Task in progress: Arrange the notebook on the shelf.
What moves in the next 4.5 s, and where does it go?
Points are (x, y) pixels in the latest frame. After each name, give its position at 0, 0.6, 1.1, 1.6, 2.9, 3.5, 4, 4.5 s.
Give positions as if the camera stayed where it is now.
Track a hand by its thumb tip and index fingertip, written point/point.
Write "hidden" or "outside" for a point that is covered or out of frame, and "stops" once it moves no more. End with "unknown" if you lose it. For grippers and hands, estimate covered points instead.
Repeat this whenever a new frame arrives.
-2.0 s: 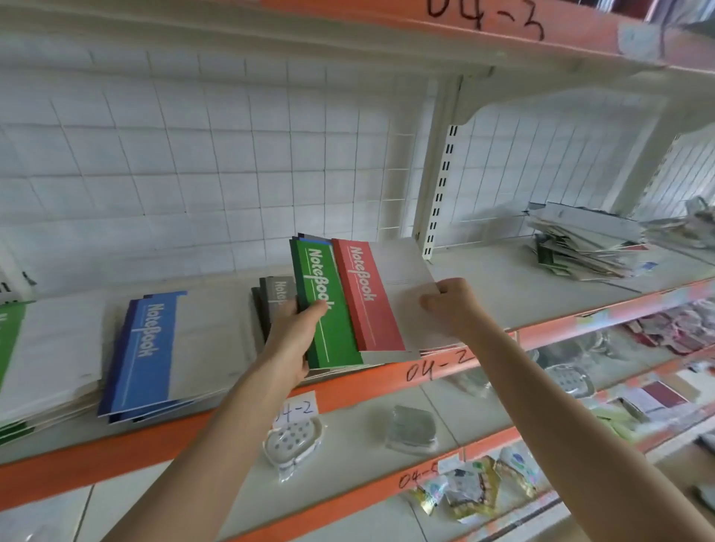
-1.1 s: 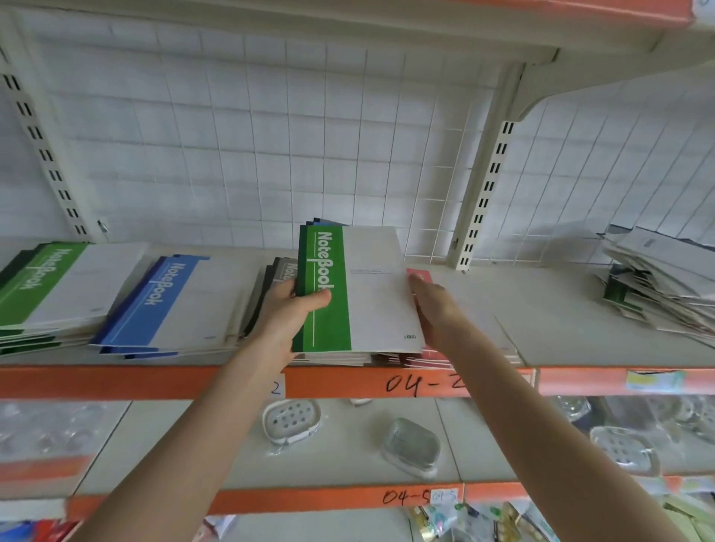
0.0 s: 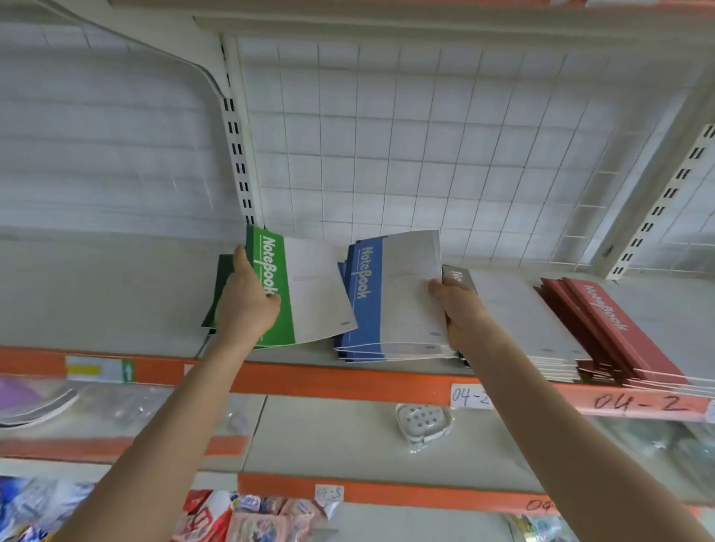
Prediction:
green and white notebook: (297, 287) (279, 293) (279, 293) (279, 293) (279, 293) hidden hidden hidden
blue and white notebook: (397, 288) (417, 288) (416, 290) (397, 297) (377, 299) (377, 299) hidden hidden
gray and white notebook: hidden hidden hidden (500, 282) (499, 319) (499, 319) hidden hidden
left hand: (277, 294)/(243, 245) (327, 293)/(308, 253) (390, 301)/(373, 282) (387, 304)/(362, 281) (477, 323)/(455, 299) (688, 370)/(649, 347) outside outside
right hand: (427, 284)/(417, 278) (454, 289)/(445, 286) (452, 286)/(446, 279) (524, 280)/(521, 270) (540, 323)/(543, 297) outside outside outside

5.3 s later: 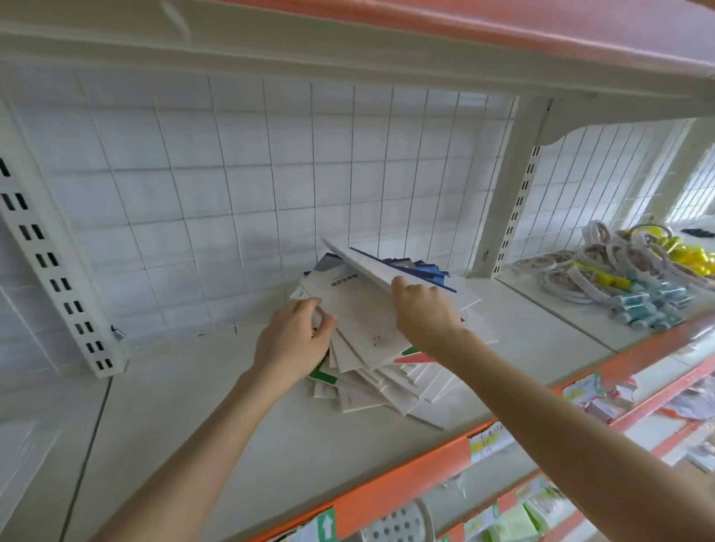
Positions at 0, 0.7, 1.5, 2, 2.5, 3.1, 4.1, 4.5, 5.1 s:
blue and white notebook: (385, 272) (285, 305) (263, 388) (182, 325) (205, 452) (174, 441) (178, 453) (181, 447) hidden
gray and white notebook: (357, 313) (387, 288) (392, 279) (262, 385) (241, 386) (252, 393) (245, 484) (241, 474) (212, 488)
gray and white notebook: hidden (426, 282) (426, 282) (426, 282) (363, 290) (246, 334) (246, 396) (250, 398) (196, 381)
blue and white notebook: hidden hidden hidden (438, 287) (438, 287) (438, 287) (379, 289) (382, 280) (257, 413)
left hand: (329, 308)/(316, 294) (276, 313)/(278, 304) (247, 402)/(236, 386) (247, 389)/(240, 380) (217, 393)/(209, 378) (181, 369)/(210, 382) (207, 406)/(215, 405) (206, 393)/(220, 399) (217, 414)/(228, 431)
right hand: (407, 296)/(399, 286) (363, 300)/(359, 301) (406, 300)/(393, 298) (372, 370)/(354, 370) (359, 312)/(374, 307) (333, 338)/(321, 336) (372, 306)/(379, 304) (401, 303)/(399, 293) (343, 360)/(338, 329)

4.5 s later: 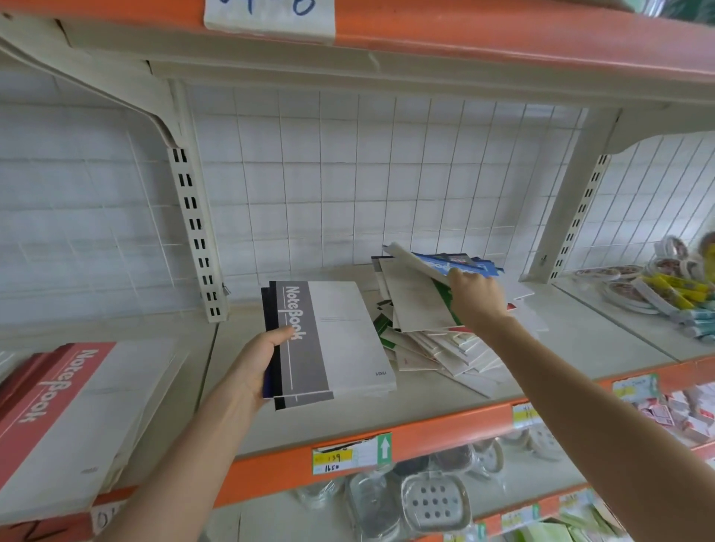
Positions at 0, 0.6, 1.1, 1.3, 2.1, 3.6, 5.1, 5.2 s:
gray and white notebook: (318, 398) (295, 406) (282, 408) (289, 406) (285, 405) outside hidden hidden
gray and white notebook: (332, 336) (293, 319) (265, 317) (272, 317) (281, 323) outside hidden hidden
blue and white notebook: (441, 265) (336, 349) (313, 346) (324, 345) (306, 316) outside outside outside
green and white notebook: (422, 296) (422, 296) (430, 292) (431, 286) (355, 345) outside outside outside
left hand: (300, 329)/(308, 336) (305, 348)/(312, 363) (288, 347)/(291, 357) (294, 347)/(301, 356) (296, 342)/(303, 359) outside outside outside
right hand: (457, 284)/(456, 276) (405, 322)/(401, 298) (428, 324)/(428, 310) (447, 321)/(438, 307) (451, 314)/(433, 317) outside/(203, 476) outside outside

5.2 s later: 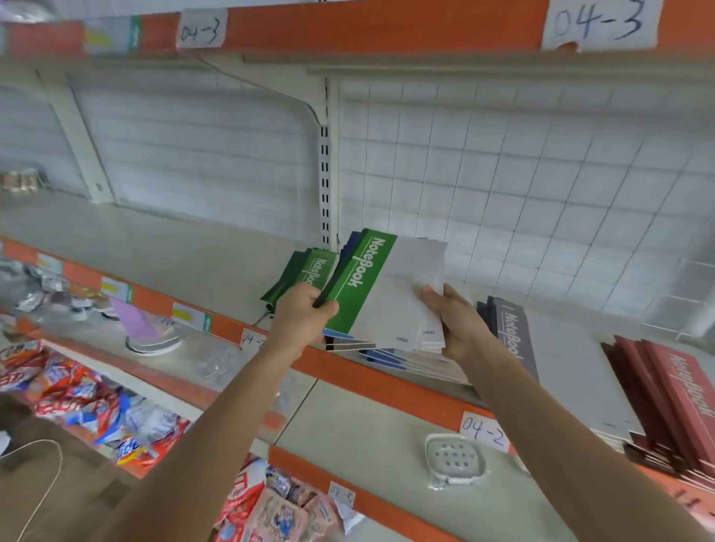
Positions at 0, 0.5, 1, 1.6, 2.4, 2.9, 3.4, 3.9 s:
gray and white notebook: hidden hidden hidden hidden hidden (638, 307) (654, 323) (689, 333)
gray and white notebook: hidden hidden hidden hidden hidden (562, 325) (576, 341) (596, 354)
blue and white notebook: (353, 240) (354, 230) (396, 293) (414, 302) (472, 312) (431, 318) (425, 316) (425, 316)
green and white notebook: (385, 288) (370, 274) (335, 277) (324, 283) stops
left hand: (333, 303)/(329, 308) (314, 274)/(311, 282) (279, 270)/(285, 252) (331, 308)/(326, 289) (435, 330)/(412, 301) (399, 321)/(382, 302) (455, 349)/(444, 339) (570, 369)/(548, 349)
right hand: (413, 291)/(412, 282) (403, 289)/(403, 279) (405, 306)/(411, 287) (439, 320)/(450, 298) (524, 341)/(527, 316) (596, 337)/(602, 319) (614, 350)/(611, 330) (654, 359)/(624, 353)

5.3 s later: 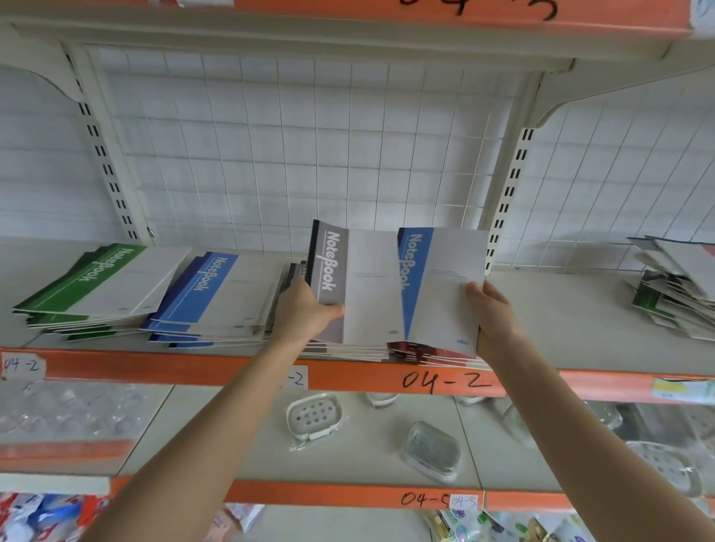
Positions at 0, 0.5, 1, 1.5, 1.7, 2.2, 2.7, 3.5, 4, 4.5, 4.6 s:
blue and white notebook: (442, 288) (445, 286) (284, 242) (213, 289) (210, 292) (210, 292) hidden hidden hidden hidden hidden
gray and white notebook: (355, 285) (345, 300) (355, 299) stops
red and white notebook: (690, 263) (690, 263) (690, 263) (690, 263) (690, 263) (690, 263) (690, 263) (690, 263) (673, 242) (635, 265) (645, 261)
left hand: (341, 306)/(323, 286) (324, 305)/(301, 293) (198, 311)/(181, 295) (132, 295)/(129, 275) (154, 297)/(153, 279) (308, 301)/(306, 279) (585, 363)/(557, 335) (691, 294)/(656, 280) (647, 253)/(661, 278) (622, 264)/(638, 258) (644, 261)/(657, 252)
right hand: (465, 285)/(456, 280) (472, 283)/(467, 274) (327, 237)/(323, 225) (244, 289)/(259, 281) (244, 292)/(263, 270) (360, 317)/(378, 294) (654, 391)/(667, 368) outside outside outside outside

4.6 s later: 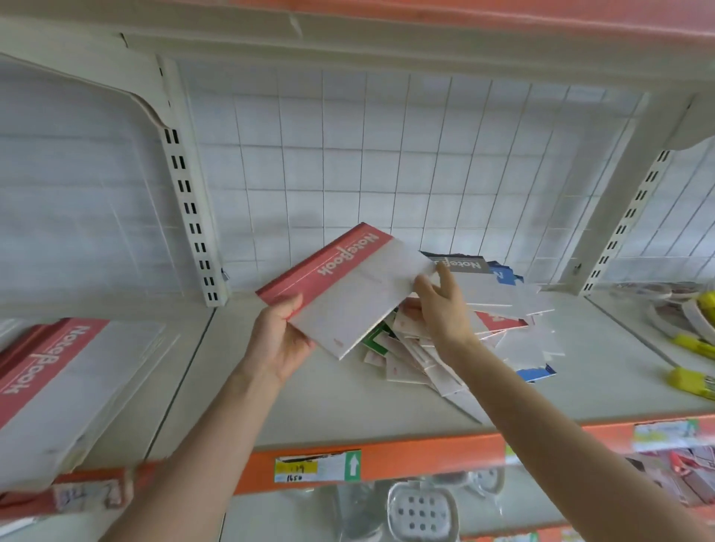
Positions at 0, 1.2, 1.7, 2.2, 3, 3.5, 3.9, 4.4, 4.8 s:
red and white notebook: (346, 288) (343, 349) (313, 322) (279, 350) (305, 353) (262, 285) (243, 286) hidden hidden
gray and white notebook: (471, 279) (386, 289) (369, 325) (329, 300) (314, 293) (285, 263) (269, 265) (301, 270) (299, 276)
blue and white notebook: (503, 276) (503, 276) (503, 276) (462, 286) (353, 298) (322, 314) (306, 321) (316, 336) (331, 398)
green and white notebook: hidden hidden hidden hidden (455, 282) (455, 282) (452, 285) (350, 295) (344, 339)
left hand: (309, 296)/(321, 283) (307, 353)/(317, 351) (332, 350)/(340, 339) (295, 324)/(299, 318) (297, 291)/(320, 298) (298, 316)/(298, 317) (285, 320)/(284, 320) (283, 295)/(303, 309) (313, 337)/(317, 337)
right hand: (413, 282)/(413, 270) (394, 299)/(395, 312) (419, 359)/(400, 355) (396, 296)/(416, 287) (393, 308)/(379, 314) (401, 285)/(410, 263) (396, 276)/(402, 276) (381, 309)/(375, 309) (408, 314)/(414, 300)

